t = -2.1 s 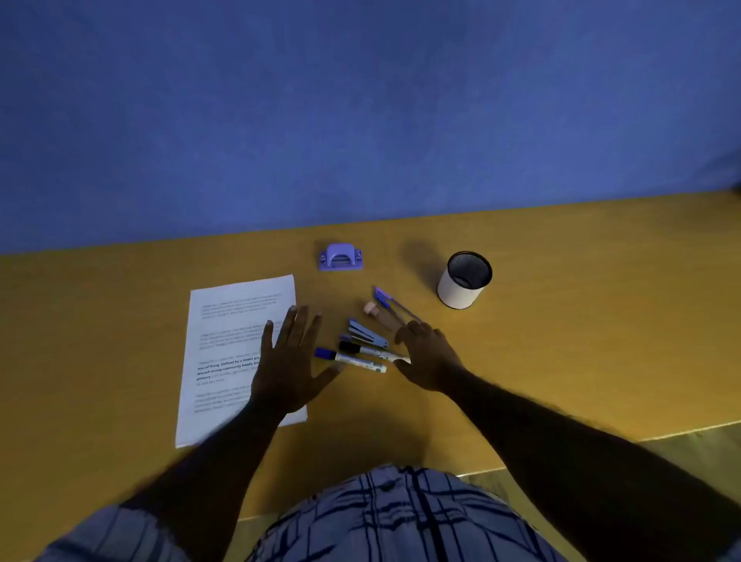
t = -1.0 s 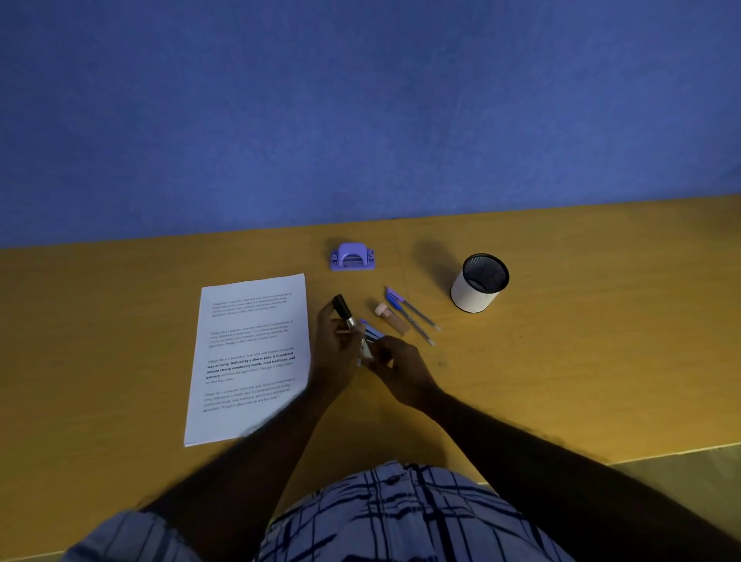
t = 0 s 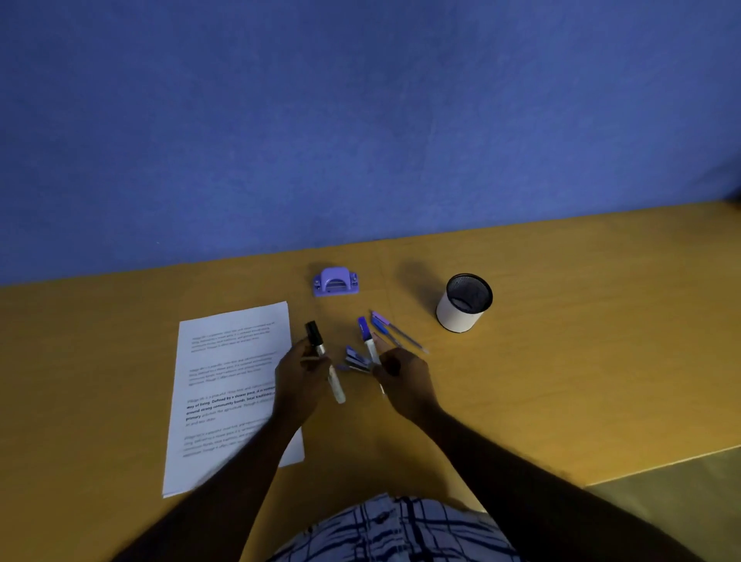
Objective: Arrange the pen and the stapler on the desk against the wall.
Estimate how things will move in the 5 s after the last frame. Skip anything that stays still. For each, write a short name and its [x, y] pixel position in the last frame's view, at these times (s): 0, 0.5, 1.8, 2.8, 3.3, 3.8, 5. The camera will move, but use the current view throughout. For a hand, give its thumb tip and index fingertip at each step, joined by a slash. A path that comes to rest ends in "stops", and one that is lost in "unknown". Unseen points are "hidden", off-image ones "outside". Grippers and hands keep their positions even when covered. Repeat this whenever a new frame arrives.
black-capped marker: [325, 362] [374, 329] hidden [415, 254] [414, 246] stops
blue-capped marker: [370, 346] [384, 330] [414, 249] [422, 254] [422, 246] stops
small blue-gray stapler: [358, 360] [358, 360] [358, 360] [358, 360] [358, 360] [358, 360] [433, 235]
left hand: [328, 358]/[325, 346] [375, 324]/[368, 312] [379, 292]/[379, 285] [376, 295]/[376, 287] [356, 301]/[357, 294] [333, 340]/[332, 332] [356, 305]/[356, 302]
right hand: [373, 365]/[379, 369] [382, 338]/[384, 342] [418, 256]/[427, 253] [420, 255]/[429, 255] [402, 254]/[411, 247] [372, 334]/[376, 331] [432, 244]/[445, 250]

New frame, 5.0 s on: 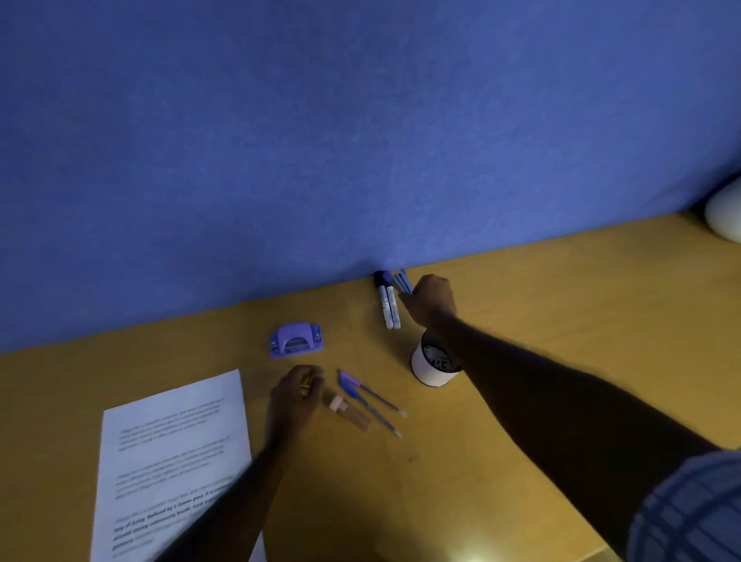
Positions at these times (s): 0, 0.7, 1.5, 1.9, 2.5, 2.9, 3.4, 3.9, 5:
small pink-capped bottle: [348, 411] [348, 411] [338, 420] [341, 410] [385, 309] [425, 294] [427, 313] stops
left hand: [319, 379]/[319, 373] [315, 384]/[315, 378] [312, 412]/[311, 404] [334, 408]/[330, 404] [349, 361]/[353, 359] [353, 366]/[354, 362] [353, 366]/[353, 363] [342, 370]/[345, 370] [326, 409]/[325, 398]
right hand: [403, 294]/[418, 299] [406, 296]/[417, 296] [335, 418]/[357, 419] [334, 418]/[341, 413] [381, 314]/[395, 330] [419, 300]/[432, 303] [421, 311]/[432, 314] [421, 293]/[441, 300] [381, 395]/[379, 390]

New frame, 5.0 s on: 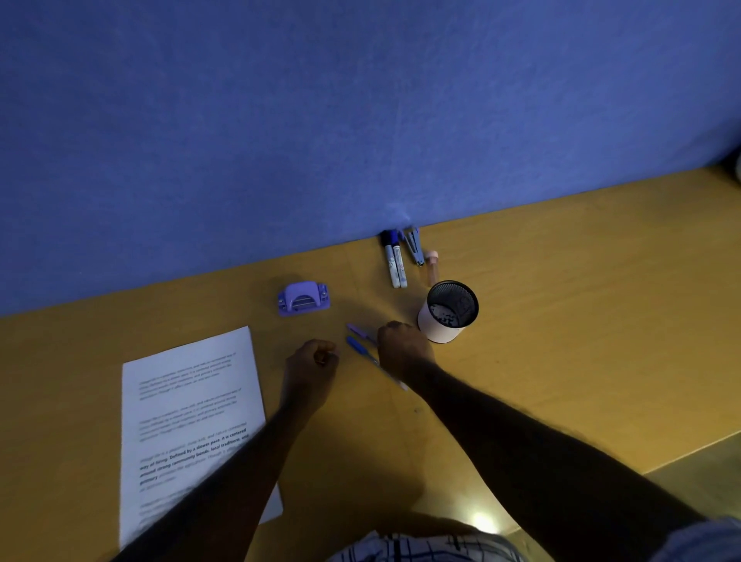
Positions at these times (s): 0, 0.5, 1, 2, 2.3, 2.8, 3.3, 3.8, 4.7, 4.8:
purple-capped pen: [372, 338] [376, 331] [340, 343] [366, 316] [380, 277] [446, 240] [443, 256] [443, 257] [439, 252] [439, 252]
blue-capped pen: [375, 362] [375, 362] [356, 350] [373, 313] [387, 273] [450, 235] [446, 250] stops
left hand: [334, 353]/[332, 344] [334, 353]/[333, 345] [345, 341]/[350, 355] [363, 301]/[367, 298] [379, 258]/[380, 256] [395, 259]/[398, 263] [390, 270]/[393, 272] [392, 276]/[393, 286] [356, 329]/[345, 315] [344, 343]/[333, 328]
right hand: [385, 341]/[384, 338] [378, 345]/[382, 338] [353, 357]/[350, 361] [371, 305]/[367, 305] [387, 277]/[384, 269] [444, 240]/[448, 239] [445, 244]/[446, 249] [446, 246]/[451, 250] [391, 294]/[392, 282] [374, 319]/[377, 305]

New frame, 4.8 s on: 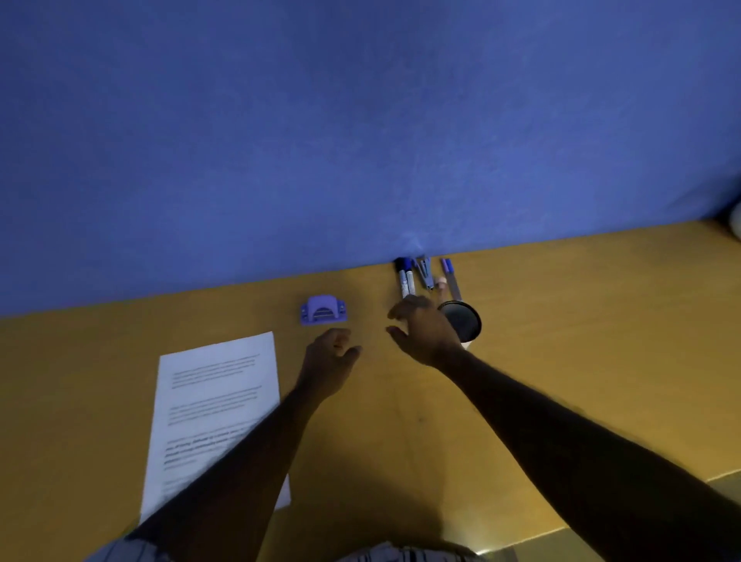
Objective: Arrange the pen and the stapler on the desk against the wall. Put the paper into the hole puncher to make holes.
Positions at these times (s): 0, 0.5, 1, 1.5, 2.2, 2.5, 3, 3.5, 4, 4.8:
stack of printed paper: [218, 422] [218, 422] [218, 422] [231, 424] [233, 422] [232, 421] [256, 395] [295, 390] [312, 397] [323, 375]
left hand: [359, 347]/[350, 334] [271, 400]/[258, 388] [212, 458]/[173, 418] [213, 458]/[171, 420] [213, 459]/[171, 420] [212, 458]/[170, 421] [141, 491]/[159, 476] [254, 462]/[235, 439] [244, 447]/[244, 416] [255, 391]/[255, 371]
right hand: [387, 327]/[390, 316] [324, 397]/[328, 385] [265, 428]/[277, 416] [257, 415]/[261, 413] [254, 415]/[254, 412] [257, 415]/[259, 401] [289, 406]/[293, 398] [320, 416]/[323, 403] [398, 374]/[387, 379] [388, 362]/[383, 366]

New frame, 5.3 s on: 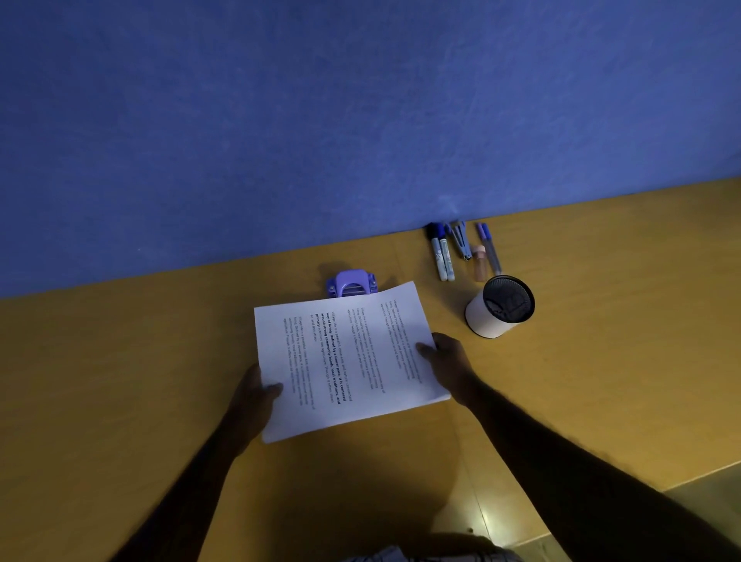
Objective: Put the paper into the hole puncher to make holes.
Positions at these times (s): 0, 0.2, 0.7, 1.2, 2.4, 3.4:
stack of printed paper: [346, 358] [344, 358] [343, 362] [346, 357] [355, 341] [359, 342]
left hand: [284, 388]/[289, 368] [282, 390]/[287, 370] [278, 393]/[283, 369] [278, 385]/[282, 363] [288, 354]/[285, 351] [290, 358]/[284, 352]
right hand: [421, 343]/[415, 348] [419, 341]/[415, 346] [417, 344]/[412, 349] [419, 343]/[414, 346] [420, 323]/[423, 318] [343, 273]/[348, 271]

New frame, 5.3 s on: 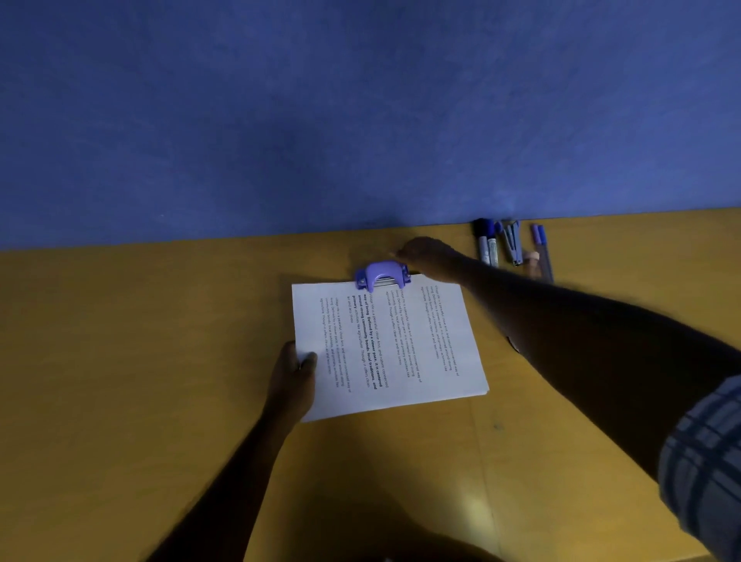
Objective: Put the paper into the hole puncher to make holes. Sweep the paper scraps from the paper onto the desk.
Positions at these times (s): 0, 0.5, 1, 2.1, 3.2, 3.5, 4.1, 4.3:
stack of printed paper: [387, 344] [388, 349] [384, 353] [387, 396] [413, 391] [426, 375] [422, 383] [422, 385]
purple hole punch: [383, 276] [383, 276] [383, 276] [397, 315] stops
left hand: [313, 352]/[309, 347] [314, 355]/[309, 347] [306, 362]/[302, 355] [315, 415]/[313, 403] [344, 414]/[348, 384] [363, 409]/[356, 369] [376, 407]/[359, 375] [375, 406]/[361, 377]
right hand: [395, 253]/[406, 264] [399, 278]/[402, 268] [394, 281]/[394, 261] [422, 453]/[410, 456] [468, 423]/[463, 392] [470, 400]/[486, 367] [457, 402]/[474, 370] [454, 408]/[469, 373]

